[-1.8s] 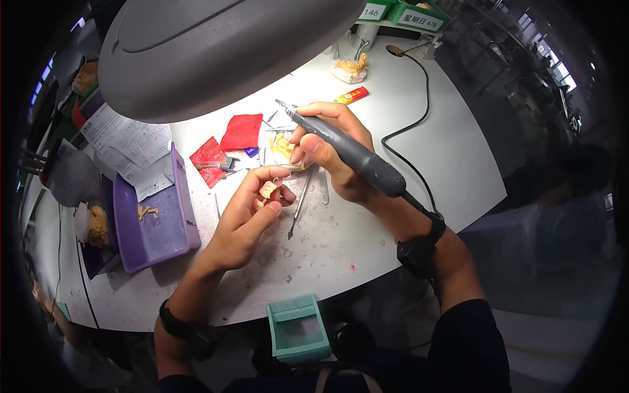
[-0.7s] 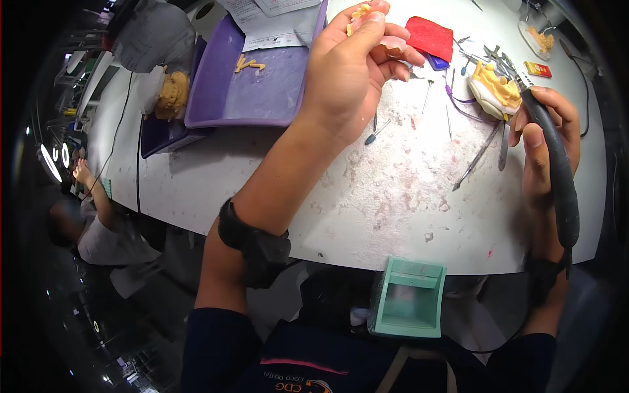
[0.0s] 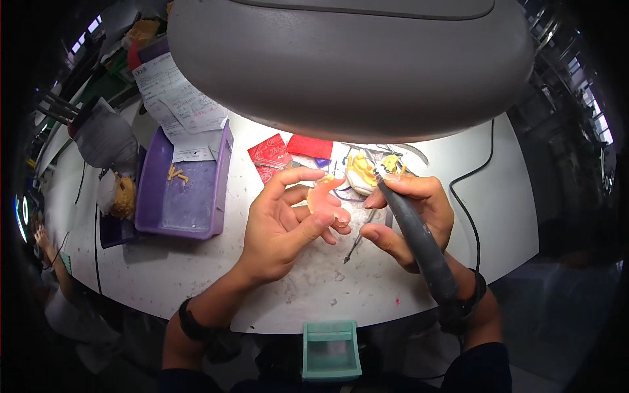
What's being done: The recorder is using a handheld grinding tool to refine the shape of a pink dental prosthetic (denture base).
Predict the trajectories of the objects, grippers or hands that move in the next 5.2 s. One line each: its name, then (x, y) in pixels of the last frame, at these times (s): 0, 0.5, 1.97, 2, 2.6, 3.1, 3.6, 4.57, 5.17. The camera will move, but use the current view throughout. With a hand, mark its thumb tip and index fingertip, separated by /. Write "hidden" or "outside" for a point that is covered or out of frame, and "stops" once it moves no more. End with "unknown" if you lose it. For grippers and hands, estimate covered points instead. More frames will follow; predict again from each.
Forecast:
pink denture: (326, 203) (342, 217) (328, 220) (329, 220) (321, 210) (325, 213) (336, 231) (341, 242) (341, 242)
dark gray handheld grinding tool: (417, 236) (420, 233) (418, 250) (421, 253) (403, 281) (409, 264) (402, 253) (403, 291) (403, 289)
left hand: (331, 215)/(323, 171) (335, 229)/(331, 198) (325, 223)/(326, 194) (325, 221)/(325, 192) (319, 215)/(303, 199) (319, 216)/(300, 207) (328, 240)/(326, 203) (326, 232)/(351, 212) (327, 231)/(349, 218)
right hand: (364, 228)/(390, 181) (369, 221)/(386, 179) (368, 242)/(393, 208) (373, 244)/(400, 212) (360, 266)/(362, 247) (354, 257)/(374, 223) (357, 229)/(374, 195) (360, 264)/(364, 256) (359, 264)/(362, 255)

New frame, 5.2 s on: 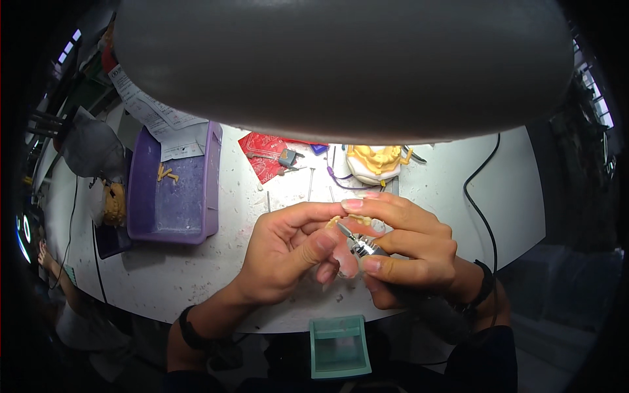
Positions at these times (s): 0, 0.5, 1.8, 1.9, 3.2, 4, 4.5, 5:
pink denture: (344, 243) (345, 240) (346, 242) (347, 242) (338, 230) (346, 235) (343, 232) (347, 249)
dark gray handheld grinding tool: (413, 293) (410, 287) (408, 291) (412, 290) (419, 299) (438, 283) (445, 271) (429, 300)
left hand: (328, 233)/(351, 214) (326, 232)/(347, 207) (331, 239)/(346, 209) (333, 239)/(346, 208) (339, 244)/(341, 207) (339, 247)/(344, 208) (341, 243)/(343, 207) (327, 243)/(345, 214)
right hand: (365, 264)/(369, 260) (369, 263)/(379, 258) (366, 259)/(372, 258) (364, 260)/(374, 257) (376, 272)/(387, 256) (388, 274)/(397, 243) (391, 269)/(389, 236) (380, 280)/(398, 263)

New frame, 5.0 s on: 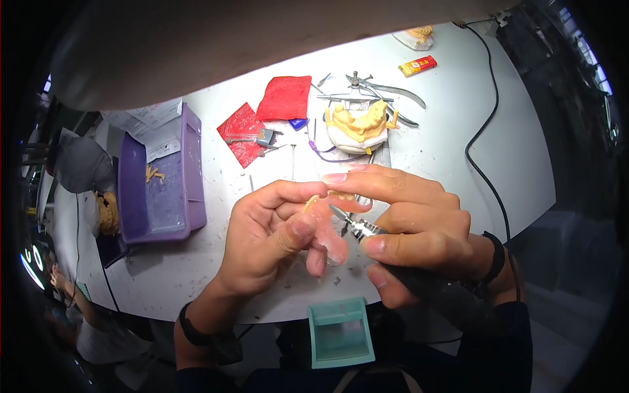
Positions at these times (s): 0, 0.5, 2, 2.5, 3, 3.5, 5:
pink denture: (328, 226) (330, 229) (329, 218) (326, 212) (326, 213) (327, 215) (323, 202)
dark gray handheld grinding tool: (423, 280) (418, 282) (422, 276) (418, 278) (419, 278) (421, 277) (422, 188)
left hand: (303, 222)/(325, 188) (303, 227)/(325, 190) (320, 231)/(325, 189) (318, 231)/(320, 190) (320, 233)/(320, 190) (315, 228)/(323, 191) (315, 208)/(316, 167)
right hand: (366, 259)/(378, 238) (357, 256)/(369, 242) (367, 256)/(378, 238) (370, 247)/(376, 231) (371, 246)/(377, 231) (368, 252)/(377, 232) (348, 205)/(358, 140)

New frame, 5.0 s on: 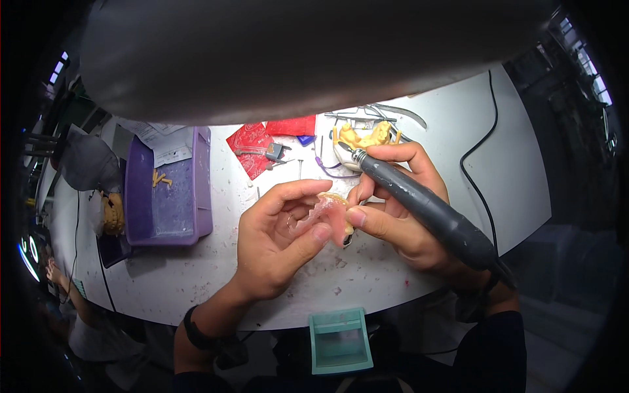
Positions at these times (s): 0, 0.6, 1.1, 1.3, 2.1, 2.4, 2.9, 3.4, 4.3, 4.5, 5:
pink denture: (329, 215) (322, 230) stops
dark gray handheld grinding tool: (421, 204) (413, 295) (405, 294) (408, 293) (412, 296) (417, 291) (420, 285) (424, 284) (419, 284) (422, 284) (424, 282)
left hand: (321, 221)/(323, 182) (314, 240)/(296, 217) (315, 238)/(297, 218) (317, 239)/(300, 219) (316, 235)/(299, 221) (313, 236)/(299, 217) (312, 232)/(298, 213) (315, 228)/(299, 212) (314, 230)/(307, 211) stops
right hand: (353, 219)/(363, 159) (369, 268)/(371, 262) (367, 263)/(367, 260) (369, 262)/(369, 260) (367, 267)/(369, 262) (368, 270)/(370, 256) (370, 271)/(373, 253) (371, 274)/(374, 251) (369, 276)/(364, 255) stops

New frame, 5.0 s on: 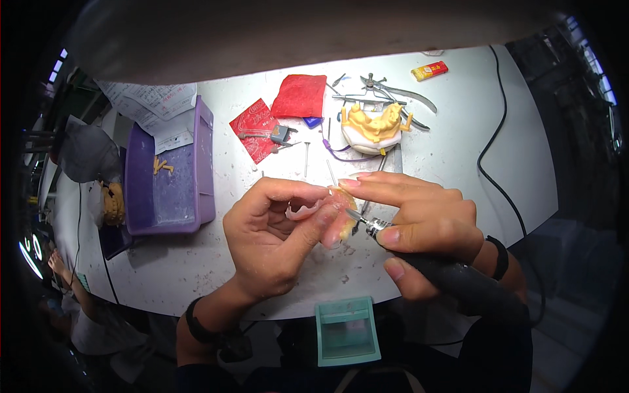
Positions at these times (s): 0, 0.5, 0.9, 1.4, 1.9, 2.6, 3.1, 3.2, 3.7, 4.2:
dark gray handheld grinding tool: (440, 271) (437, 277) (440, 281) (441, 282) (441, 278) (441, 276) (446, 264) (447, 267) (443, 265) (433, 282)
left hand: (329, 213)/(315, 193) (325, 218)/(315, 197) (324, 221)/(311, 204) (326, 224)/(308, 204) (326, 223)/(311, 201) (322, 216)/(313, 197) (320, 211)/(314, 188) (319, 210)/(313, 190) (320, 208)/(313, 189) (327, 221)/(310, 202)

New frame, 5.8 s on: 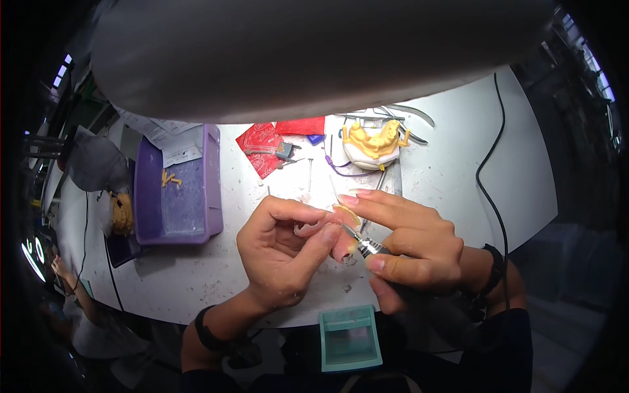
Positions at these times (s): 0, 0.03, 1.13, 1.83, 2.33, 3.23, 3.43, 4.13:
pink denture: (337, 230) (337, 230) (339, 230) (340, 231) (341, 233) (340, 229) (337, 216) (357, 222)
dark gray handheld grinding tool: (416, 293) (420, 293) (425, 288) (427, 292) (425, 288) (422, 277) (430, 237) (420, 215)
left hand: (330, 234)/(316, 214) (330, 235)/(316, 214) (328, 233)/(312, 218) (330, 238)/(314, 220) (330, 238)/(316, 220) (331, 233)/(316, 216) (327, 223)/(310, 209) (342, 236)/(342, 192)
right hand: (376, 262)/(378, 254) (377, 263)/(380, 253) (379, 265)/(383, 256) (374, 265)/(384, 254) (367, 262)/(380, 251) (373, 258)/(383, 237) (366, 233)/(389, 182) (368, 203)/(377, 159)

